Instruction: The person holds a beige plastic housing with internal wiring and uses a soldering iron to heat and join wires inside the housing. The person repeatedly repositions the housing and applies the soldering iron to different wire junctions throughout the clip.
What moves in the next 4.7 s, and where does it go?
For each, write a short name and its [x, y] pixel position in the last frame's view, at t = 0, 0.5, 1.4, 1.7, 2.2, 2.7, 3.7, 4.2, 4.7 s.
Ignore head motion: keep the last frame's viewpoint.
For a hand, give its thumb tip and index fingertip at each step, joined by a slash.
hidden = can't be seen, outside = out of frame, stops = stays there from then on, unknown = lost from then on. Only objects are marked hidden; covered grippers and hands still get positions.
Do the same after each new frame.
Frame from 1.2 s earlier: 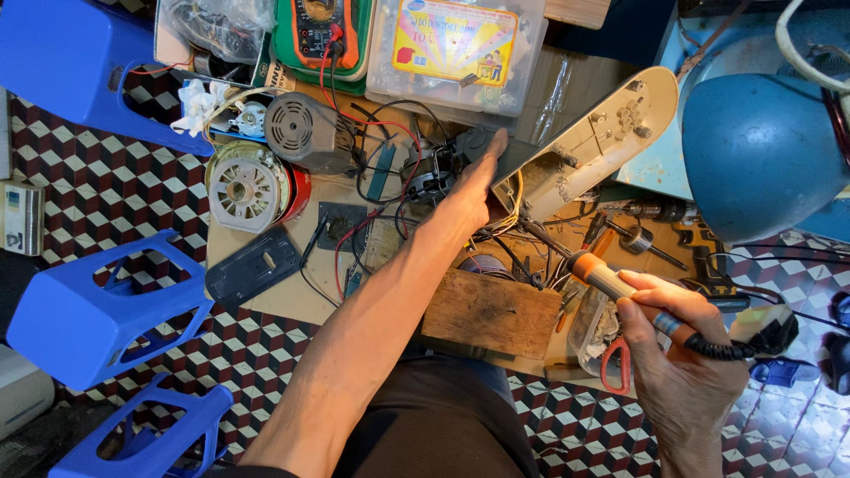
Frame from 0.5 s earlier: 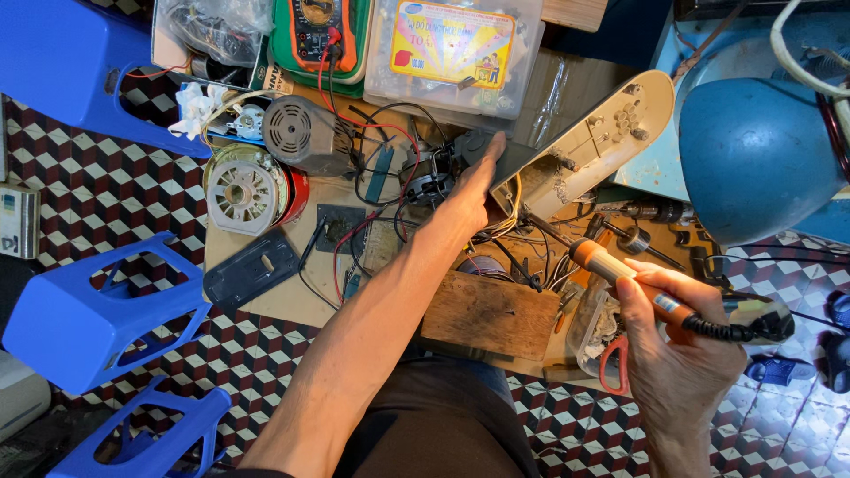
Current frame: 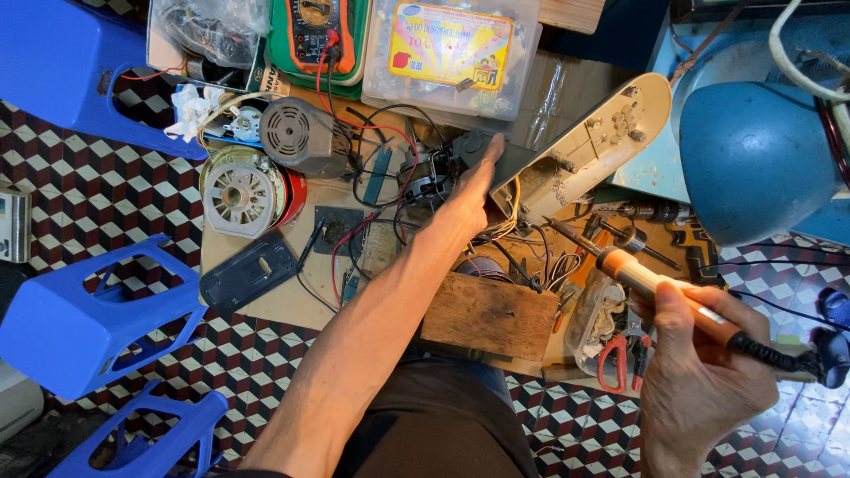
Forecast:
beige plastic housing with wiring: [570, 158] [563, 158] [514, 178] [518, 179] [521, 180] [528, 192] [565, 214] stops
orange-handled soldering iron: [640, 279] [635, 290] [600, 281] [596, 277] [593, 275] [595, 277] [617, 279] [607, 274] [620, 276]
left hand: [499, 137]/[511, 160] [496, 141]/[506, 160] [460, 152]/[484, 176] [460, 154]/[485, 178] [465, 157]/[487, 172] [470, 159]/[488, 184] [495, 177]/[500, 179] stops
right hand: [673, 292]/[688, 292] [678, 304]/[680, 306] [649, 273]/[633, 279] [644, 271]/[627, 276] [641, 267]/[621, 274] [640, 268]/[623, 273] [659, 273]/[650, 281] [650, 262]/[635, 269] [661, 264]/[650, 270]

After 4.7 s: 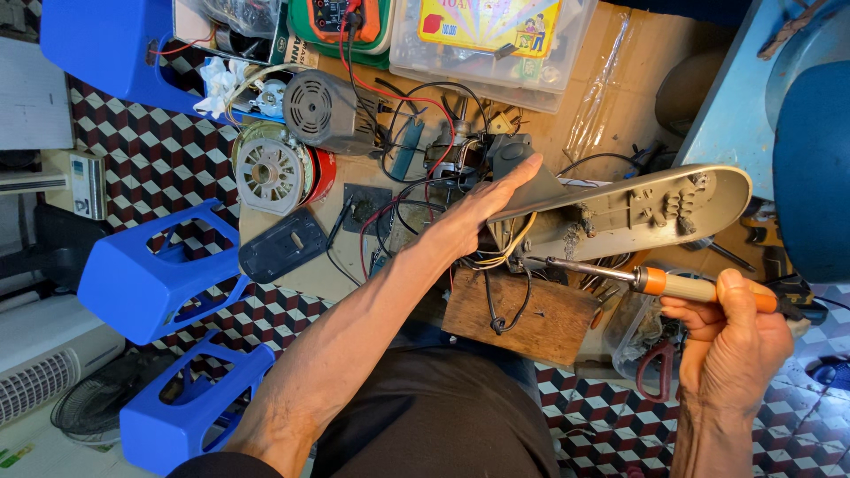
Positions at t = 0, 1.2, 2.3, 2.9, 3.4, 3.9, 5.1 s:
beige plastic housing with wiring: [608, 214] [577, 176] [532, 141] [561, 126] [543, 129] [536, 150] [521, 136]
orange-handled soldering iron: [673, 285] [683, 294] [789, 402] [677, 277] [629, 271] [584, 284] [702, 387]
left hand: [533, 165]/[533, 165] [499, 146]/[525, 173] [459, 147]/[503, 163] [484, 151]/[548, 147] [475, 155]/[538, 149] [468, 225]/[499, 184] [546, 249]/[538, 226]
right hand: [729, 276]/[713, 281] [746, 293]/[730, 298] outside/[842, 398] [642, 278]/[669, 246] [598, 263]/[608, 246] [558, 284]/[566, 265] [738, 419]/[739, 397]

